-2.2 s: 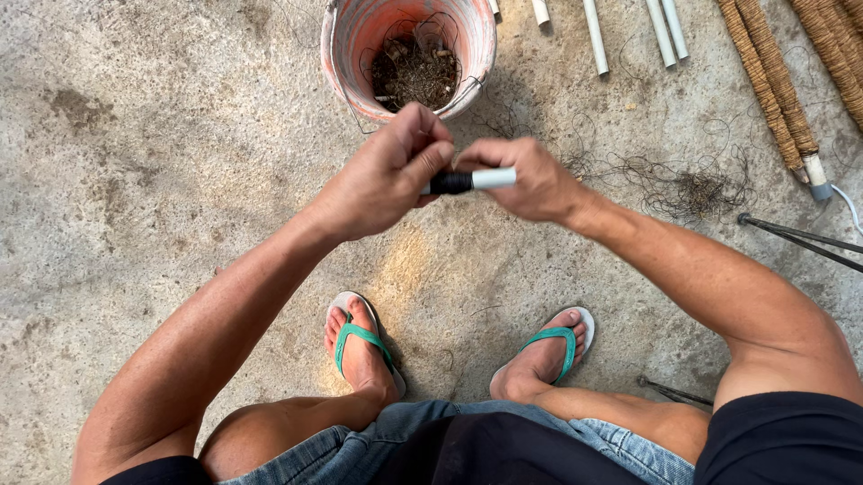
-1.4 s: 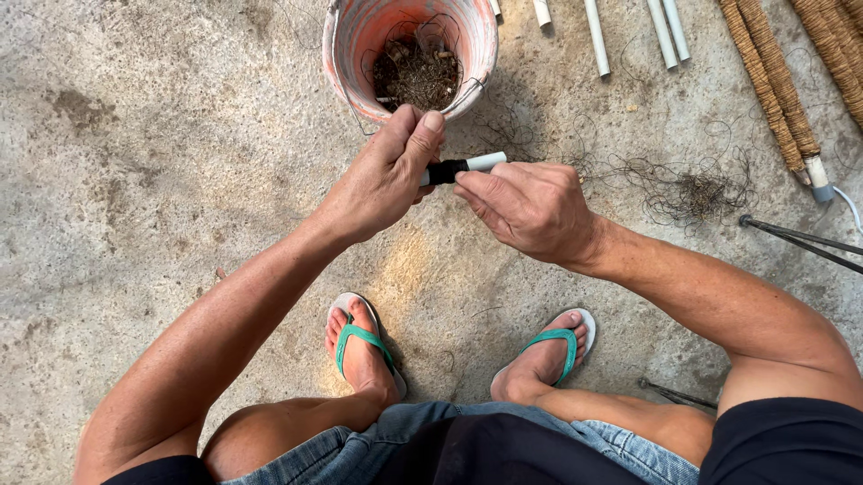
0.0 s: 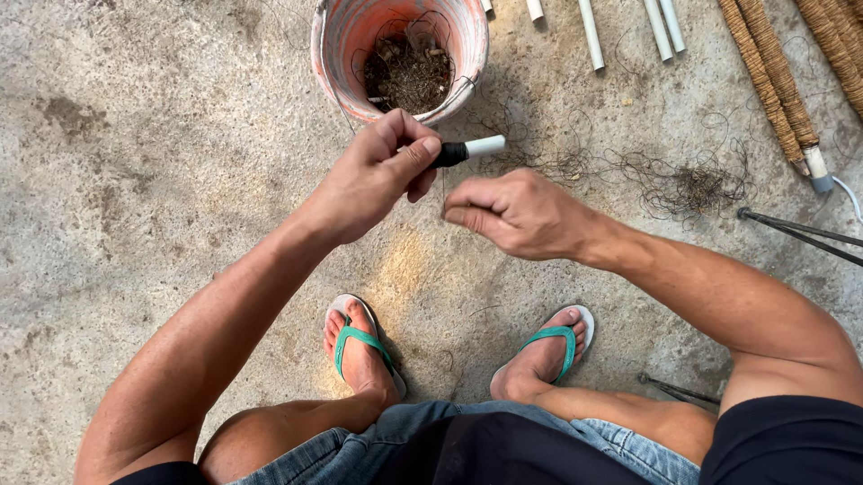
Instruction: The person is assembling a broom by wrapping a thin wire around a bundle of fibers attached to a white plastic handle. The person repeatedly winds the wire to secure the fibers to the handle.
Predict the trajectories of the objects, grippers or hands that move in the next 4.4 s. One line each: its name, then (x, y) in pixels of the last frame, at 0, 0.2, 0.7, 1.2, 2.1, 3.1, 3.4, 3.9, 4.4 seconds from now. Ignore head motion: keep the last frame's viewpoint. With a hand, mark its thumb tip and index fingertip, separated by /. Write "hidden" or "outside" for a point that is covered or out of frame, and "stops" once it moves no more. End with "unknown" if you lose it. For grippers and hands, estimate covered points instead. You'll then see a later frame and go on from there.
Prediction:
short white pipe wound with black wire: (456, 152) (462, 199) (452, 192) (445, 179) (437, 160) (408, 134) (409, 143) (446, 195) (458, 216)
left hand: (440, 144)/(435, 154) (447, 184)/(438, 189) (444, 188)/(433, 186) (439, 175)/(426, 174) (430, 159)/(417, 162) (402, 147)/(403, 136) (406, 146)/(404, 146) (443, 180)/(444, 190) (461, 200)/(459, 209)
right hand: (460, 222)/(458, 217) (473, 149)/(476, 161) (482, 149)/(482, 162) (478, 172)/(477, 184) (462, 184)/(463, 197) (490, 146)/(486, 157) (532, 114)/(526, 130) (542, 101)/(554, 130) (499, 203)/(474, 169)

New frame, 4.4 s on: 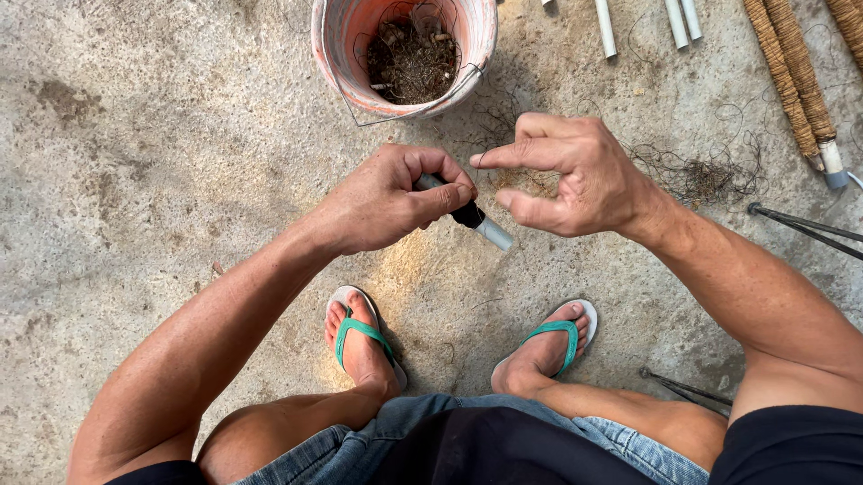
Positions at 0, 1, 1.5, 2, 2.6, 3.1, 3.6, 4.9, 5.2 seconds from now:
short white pipe wound with black wire: (465, 212) (446, 168) (431, 138) (497, 162) (333, 13) (323, 62) (379, 138) (325, 112) (359, 148)
tangle of thin black wire: (707, 179) (707, 179) (707, 179) (707, 179) (707, 179) (707, 179) (707, 179) (626, 178) (609, 180)
left hand: (469, 195)/(466, 204) (443, 156)/(440, 156) (426, 137)/(429, 129) (469, 151)/(486, 141) (268, 6)/outside (288, 47)/(282, 50) (358, 110)/(344, 125) (277, 41)/(276, 103) (324, 85)/(308, 136)
right hand: (508, 198)/(483, 162) (507, 185)/(524, 165) (522, 176)/(521, 181) (473, 168)/(454, 157) (360, 125)/(363, 141) (355, 158)/(355, 174) (393, 70)/(391, 95) (357, 160)/(347, 167) (378, 91)/(375, 118)

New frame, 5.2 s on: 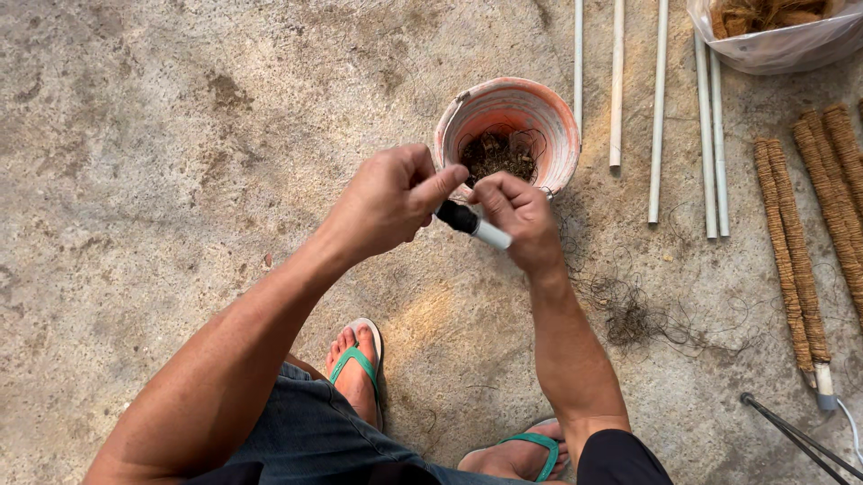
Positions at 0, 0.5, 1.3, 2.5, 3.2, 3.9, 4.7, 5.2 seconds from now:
short white pipe wound with black wire: (460, 218) (463, 208) (459, 226) (481, 187) (488, 175) (456, 190) (470, 239) (468, 227)
tangle of thin black wire: (624, 318) (603, 307) (585, 300) (585, 292) stops
left hand: (458, 171)/(428, 197) (446, 166)/(433, 195) (449, 183)/(423, 205) (451, 165)/(458, 193) (476, 197)/(462, 175) (444, 200)/(434, 191) (452, 236)/(447, 224) (454, 230)/(451, 216)
right hand: (484, 186)/(470, 201) (457, 216)/(443, 214) (476, 211)/(462, 214) (492, 201)/(492, 210) (498, 193)/(489, 196) (489, 221)/(483, 230) (488, 207)/(479, 217) (484, 210)/(476, 217)

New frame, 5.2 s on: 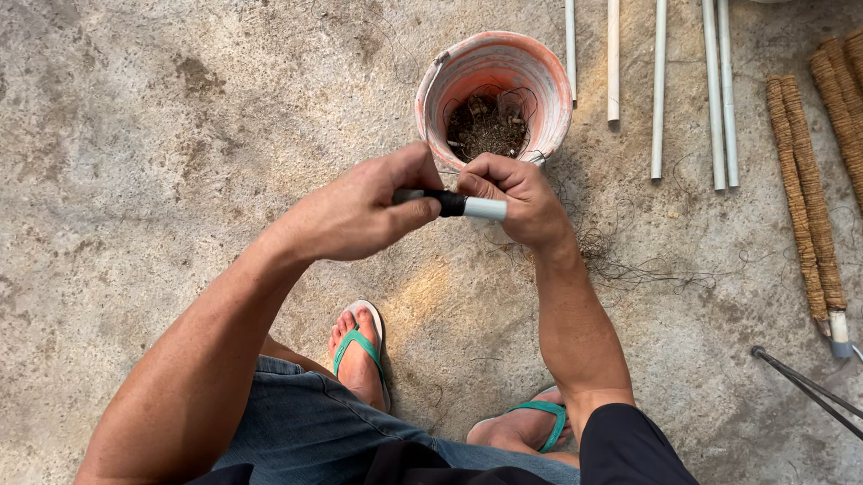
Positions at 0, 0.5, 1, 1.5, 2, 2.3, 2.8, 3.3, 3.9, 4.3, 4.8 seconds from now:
short white pipe wound with black wire: (449, 203) (438, 175) (449, 163) (446, 174) (458, 189) (452, 187) (459, 188) (451, 181) (444, 173) (457, 176) (446, 176)
left hand: (433, 209)/(430, 193) (428, 186)/(418, 171) (448, 177)/(438, 157) (447, 180)/(433, 181) (451, 181)/(441, 209) (464, 206)/(436, 182) (459, 203)/(450, 193) (458, 193)/(441, 196) (449, 182)/(441, 203) (469, 189)/(448, 211) (465, 192)/(437, 214)
right hand: (467, 183)/(460, 191) (452, 189)/(453, 183) (446, 193)/(445, 196) (444, 201)/(446, 196) (452, 212)/(447, 212) (459, 211)/(450, 214) (452, 213)/(442, 215) (456, 213)/(447, 216) (618, 206)/(619, 217) (592, 275)/(598, 266) (587, 268)/(592, 265)

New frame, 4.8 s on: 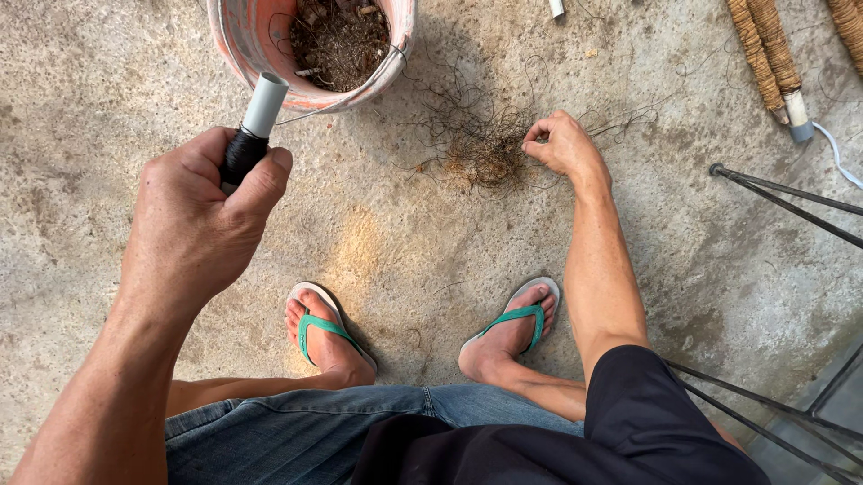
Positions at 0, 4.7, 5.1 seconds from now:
short white pipe wound with black wire: (248, 144) hidden (23, 86)
tangle of thin black wire: (488, 158) (684, 107) (684, 107)
left hand: (282, 155)/(268, 193) outside (63, 137)/(135, 144)

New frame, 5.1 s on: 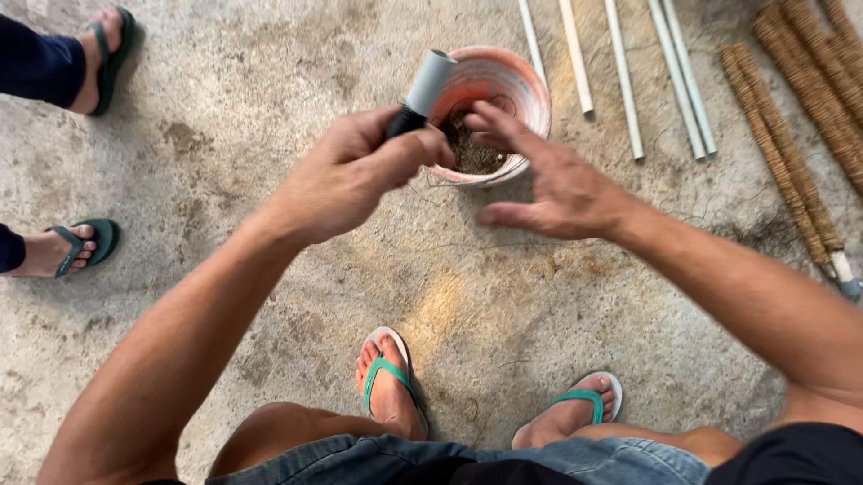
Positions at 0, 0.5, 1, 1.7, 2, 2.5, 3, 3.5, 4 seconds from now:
short white pipe wound with black wire: (413, 113) (472, 130) (488, 174) (479, 172) (479, 175) (478, 176) (480, 174) (512, 178) (503, 172)
tangle of thin black wire: (751, 241) (751, 241) (751, 241) (660, 234) (663, 236) (664, 233) (658, 235) (745, 238) (745, 238)
left hand: (422, 143)/(439, 159) (487, 139)/(495, 167) (500, 186)/(501, 209) (491, 184)/(489, 205) (490, 186)/(488, 209) (491, 189)/(488, 210) (492, 188)/(486, 208) (522, 195)/(506, 214) (511, 189)/(496, 203)
right hand: (489, 217)/(490, 110) (514, 189)/(504, 162) (554, 189)/(547, 178) (627, 92)/(621, 97) (657, 77)/(648, 91) (710, 52)/(696, 91) (698, 50)/(689, 78) (508, 225)/(492, 162) (519, 211)/(512, 191)

